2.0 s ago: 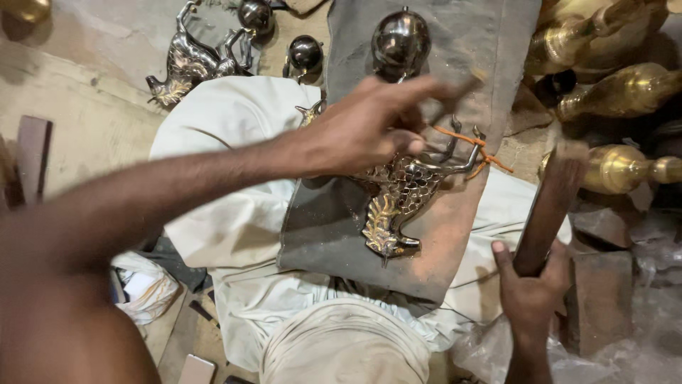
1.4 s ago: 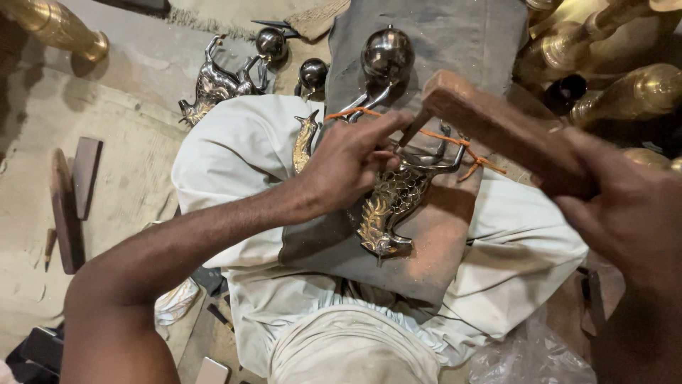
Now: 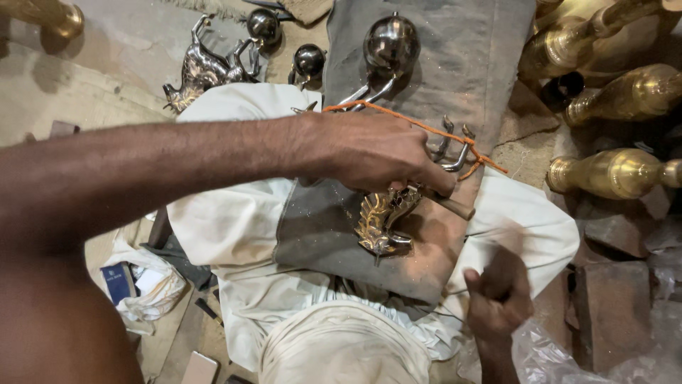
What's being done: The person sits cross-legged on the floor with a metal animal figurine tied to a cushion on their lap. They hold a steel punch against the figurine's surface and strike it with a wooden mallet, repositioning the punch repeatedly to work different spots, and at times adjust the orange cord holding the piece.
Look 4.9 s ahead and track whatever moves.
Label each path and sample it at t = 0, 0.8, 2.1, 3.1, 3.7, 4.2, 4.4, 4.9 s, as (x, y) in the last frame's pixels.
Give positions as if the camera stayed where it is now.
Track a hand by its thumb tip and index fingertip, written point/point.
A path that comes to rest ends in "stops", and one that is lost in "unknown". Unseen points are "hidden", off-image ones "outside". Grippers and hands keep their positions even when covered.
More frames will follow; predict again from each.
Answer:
wooden mallet stick: (501, 267) (509, 231) (398, 75) (484, 143) (555, 190) (513, 185) (535, 187) (504, 208)
steel punch: (445, 202) (271, 85) (323, 128) (384, 129) (412, 152) (419, 137) (416, 147) (418, 141)
left hand: (403, 187)/(425, 182) (300, 131)/(289, 80) (343, 147)/(309, 106) (349, 154)/(390, 104) (371, 155)/(425, 134) (385, 152)/(427, 125) (377, 158)/(421, 135) (387, 153)/(434, 144)
right hand: (467, 267)/(496, 263) (464, 259)/(497, 242) (504, 93)/(487, 48) (496, 196)/(531, 141) (484, 228)/(520, 206) (482, 234)/(518, 204) (477, 234)/(511, 213) (466, 247)/(503, 223)

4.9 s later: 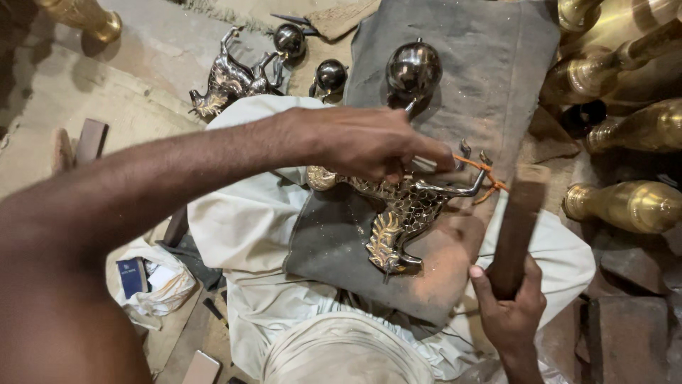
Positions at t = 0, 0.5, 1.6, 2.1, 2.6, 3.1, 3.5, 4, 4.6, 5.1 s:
wooden mallet stick: (517, 235) (502, 274) (571, 217) (522, 243) (548, 245) (558, 153) (564, 143) (535, 173) (549, 155) (575, 165)
steel punch: (435, 165) (443, 189) (442, 165) (445, 185) (434, 167) (429, 120) (436, 126) (437, 131) (369, 128) (394, 151)
left hand: (403, 175)/(450, 169) (400, 174)/(435, 174) (404, 170)/(445, 158) (404, 181)/(459, 175) (407, 167)/(439, 169) (407, 153)/(437, 109) (402, 154)/(436, 112) (398, 152)/(440, 118) (360, 174)/(372, 109) (374, 176)/(409, 140)
right hand: (476, 271)/(516, 250) (472, 274)/(507, 261) (497, 253)/(536, 225) (480, 271)/(521, 252) (482, 265)/(524, 242) (517, 217)/(549, 189) (520, 209)/(547, 168) (522, 213)/(548, 174) (521, 202)/(557, 184) (529, 213)/(559, 216)

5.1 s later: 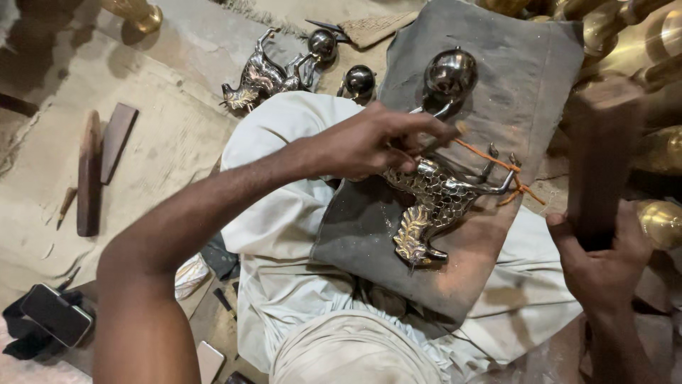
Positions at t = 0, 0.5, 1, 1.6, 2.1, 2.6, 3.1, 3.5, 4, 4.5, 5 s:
wooden mallet stick: (599, 171) (541, 190) (547, 116) (489, 60) (485, 28) (520, 120) (602, 187) (549, 166) (535, 79) (469, 23) (411, 59)
steel punch: (437, 143) (442, 165) (420, 133) (365, 124) (376, 125) (415, 127) (462, 146) (454, 135) (421, 118) (389, 113) (362, 120)
left hand: (415, 166)/(452, 133) (412, 168)/(458, 153) (389, 152)/(430, 118) (388, 148)/(372, 121) (389, 149)/(380, 119) (398, 152)/(414, 108) (428, 162)/(464, 142) (420, 153)/(455, 129) (411, 142)/(428, 100) (392, 147)/(383, 110) (386, 141)/(364, 120)
right hand: (553, 214)/(582, 218) (574, 198)/(587, 198) (585, 145)/(580, 122) (583, 90)/(569, 42) (593, 68)/(552, 28) (592, 166)/(583, 121) (540, 227)/(576, 213) (551, 218)/(579, 180) (555, 161)/(568, 98) (519, 92)/(504, 36) (504, 80)/(476, 30)

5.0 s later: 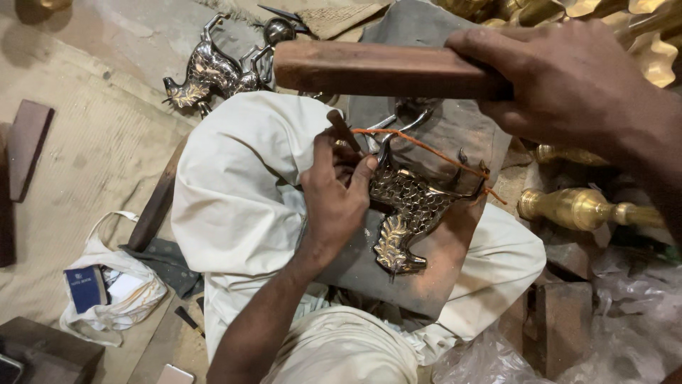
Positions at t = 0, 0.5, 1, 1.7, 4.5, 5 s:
wooden mallet stick: (394, 70) (403, 84) (458, 76) (535, 99) hidden (553, 80)
steel punch: (345, 134) (359, 136) (386, 123) (419, 127) (379, 114) (394, 109)
left hand: (371, 156)/(347, 135) (378, 157)/(360, 128) (388, 154)/(382, 113) (400, 163)/(412, 119) (393, 146)/(376, 110) (397, 146)/(388, 101)
right hand: (486, 97)/(461, 46) (506, 84)/(471, 32) (515, 115)/(512, 61) (537, 174)/(551, 119) (526, 79)/(530, 74) (543, 108)/(554, 90)

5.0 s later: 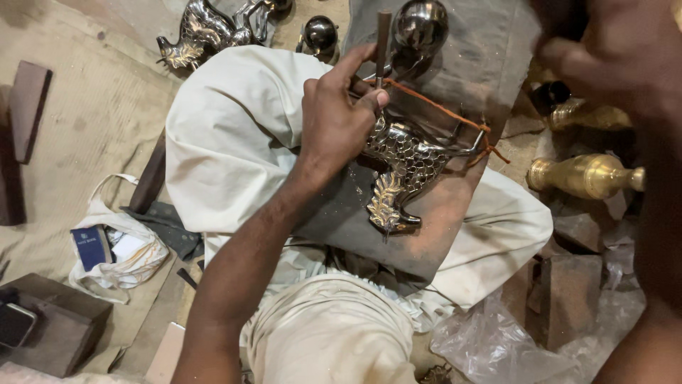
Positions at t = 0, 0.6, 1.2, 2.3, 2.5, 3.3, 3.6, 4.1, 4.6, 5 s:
wooden mallet stick: (559, 16) (520, 60) (572, 175) (537, 21) (526, 3) outside outside outside outside outside
steel punch: (382, 51) (409, 58) (451, 107) (393, 42) (387, 43) (355, 56) (360, 51) (355, 51) stops
left hand: (385, 94)/(375, 42) (398, 92)/(410, 37) (409, 111)/(448, 100) (385, 88)/(390, 35) (382, 90)/(380, 35) (375, 89)/(353, 63) (375, 83)/(361, 46) (372, 83)/(352, 54) (371, 84)/(354, 43) (376, 87)/(355, 56)
right hand: (548, 50)/(561, 28) (534, 121)/(551, 76) (520, 182)/(564, 170) (522, 67)/outside (521, 38)/outside (502, 4)/outside (524, 3)/outside outside (516, 3)/outside outside

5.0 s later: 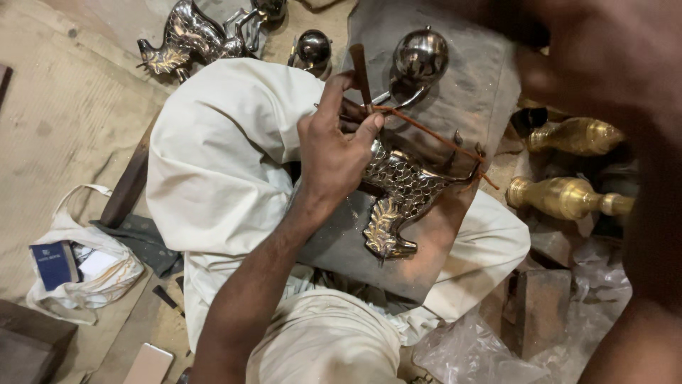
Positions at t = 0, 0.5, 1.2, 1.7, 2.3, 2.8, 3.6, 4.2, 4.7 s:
wooden mallet stick: (496, 16) (601, 116) (462, 130) (512, 81) (504, 160) (497, 219) (532, 173) (443, 127) (522, 91)
steel punch: (361, 79) (280, 96) (353, 106) (401, 113) (446, 133) (446, 155) (449, 142) (418, 131) (391, 122)
left hand: (381, 118)/(362, 86) (324, 139)/(297, 98) (390, 160)/(374, 141) (397, 149)/(400, 92) (413, 154)/(454, 120) (416, 159)/(470, 151) (406, 152)/(448, 134) (384, 161)/(358, 138) (394, 145)/(386, 103)
right hand: (529, 42)/(523, 7) (544, 174)/(573, 151) (570, 134)/(596, 94) (560, 124)/(588, 81) (512, 217)/(535, 178) (454, 256)/(480, 244) (489, 236)/(512, 207) (542, 142)/(550, 108) (560, 135)/(555, 91)

